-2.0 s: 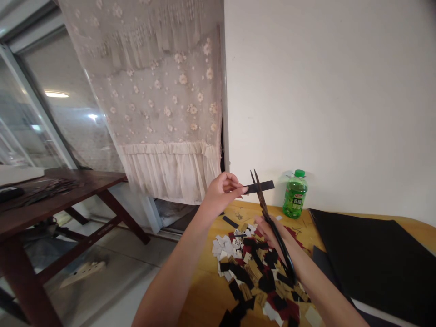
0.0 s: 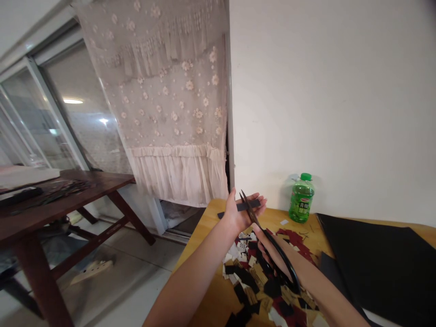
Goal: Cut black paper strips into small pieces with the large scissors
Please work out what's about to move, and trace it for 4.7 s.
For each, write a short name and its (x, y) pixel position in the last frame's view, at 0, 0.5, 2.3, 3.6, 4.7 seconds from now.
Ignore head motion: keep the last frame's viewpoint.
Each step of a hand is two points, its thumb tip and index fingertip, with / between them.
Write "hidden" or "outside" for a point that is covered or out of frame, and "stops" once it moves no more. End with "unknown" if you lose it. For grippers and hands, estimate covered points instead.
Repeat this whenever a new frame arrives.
large black scissors: (262, 231) (261, 231) (259, 230) (272, 220) hidden
black paper strip: (249, 205) (248, 204) (246, 206) (247, 215) (261, 219)
left hand: (235, 190)/(258, 193) (234, 189)/(259, 194) (234, 192)/(254, 195) (236, 205)/(245, 203) (248, 202)/(261, 210)
right hand: (252, 229)/(269, 255) (250, 228)/(267, 251) (251, 228)/(266, 251) (258, 223)/(275, 239) unknown

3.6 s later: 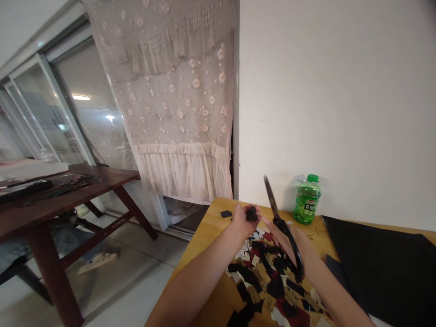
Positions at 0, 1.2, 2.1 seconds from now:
large black scissors: (278, 221) hidden (302, 214)
black paper strip: (251, 214) (265, 219) (268, 215)
left hand: (241, 204)/(250, 203) (253, 202)/(266, 210) (266, 199)/(273, 208)

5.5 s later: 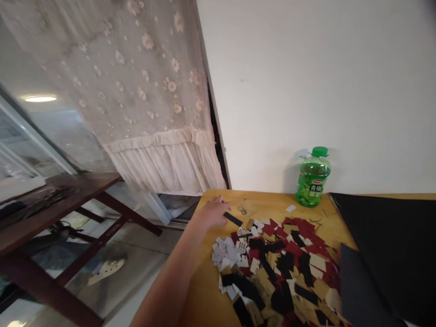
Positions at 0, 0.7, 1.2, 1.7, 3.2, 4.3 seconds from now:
large black scissors: hidden hidden (352, 207) (350, 207) hidden (366, 213)
black paper strip: (233, 219) (236, 220) (261, 212) (275, 216) (279, 204) (275, 206)
left hand: (225, 220)/(231, 211) (226, 222)/(231, 222) (263, 234)/(250, 227) (277, 243)/(264, 230) (273, 216)/(275, 222) (226, 222)/(217, 221)

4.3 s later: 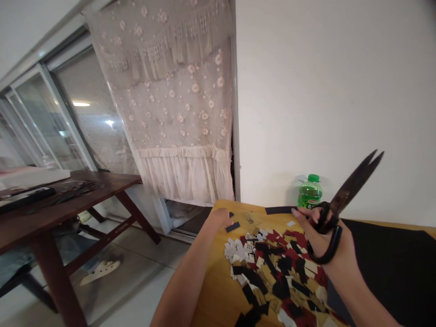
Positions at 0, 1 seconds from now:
large black scissors: (334, 211) (272, 224)
black paper strip: (281, 210) (254, 184)
left hand: (239, 223)/(232, 221) (248, 188)/(240, 197)
right hand: (295, 210)/(313, 223) (263, 230)/(264, 234)

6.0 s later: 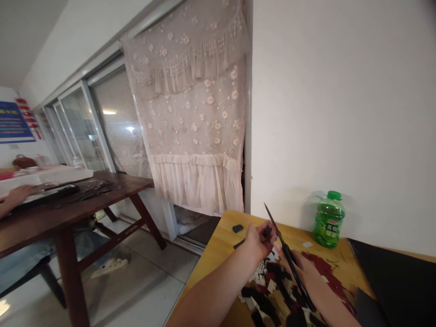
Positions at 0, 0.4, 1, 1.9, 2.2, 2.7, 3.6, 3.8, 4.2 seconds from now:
large black scissors: (284, 246) (300, 243) (304, 239) (312, 234) (313, 234) (314, 234) (318, 239) (310, 236) (314, 235)
black paper strip: (266, 233) (267, 229) (278, 234) hidden hidden hidden hidden hidden (281, 239)
left hand: (254, 222)/(267, 221) (254, 216)/(268, 220) (267, 215)/(284, 231) (289, 232)/(295, 222) (293, 236)/(295, 221) (307, 251)/(298, 221) (308, 254)/(296, 216) (287, 226)/(284, 209) (267, 208)/(286, 226)
right hand: (274, 252)/(284, 261) (276, 246)/(291, 249) (277, 245)/(289, 245) (295, 241)/(303, 241) (297, 241)/(303, 238) (297, 243)/(306, 241) (295, 242)/(307, 244) (293, 240)/(300, 240) (291, 239)/(300, 235)

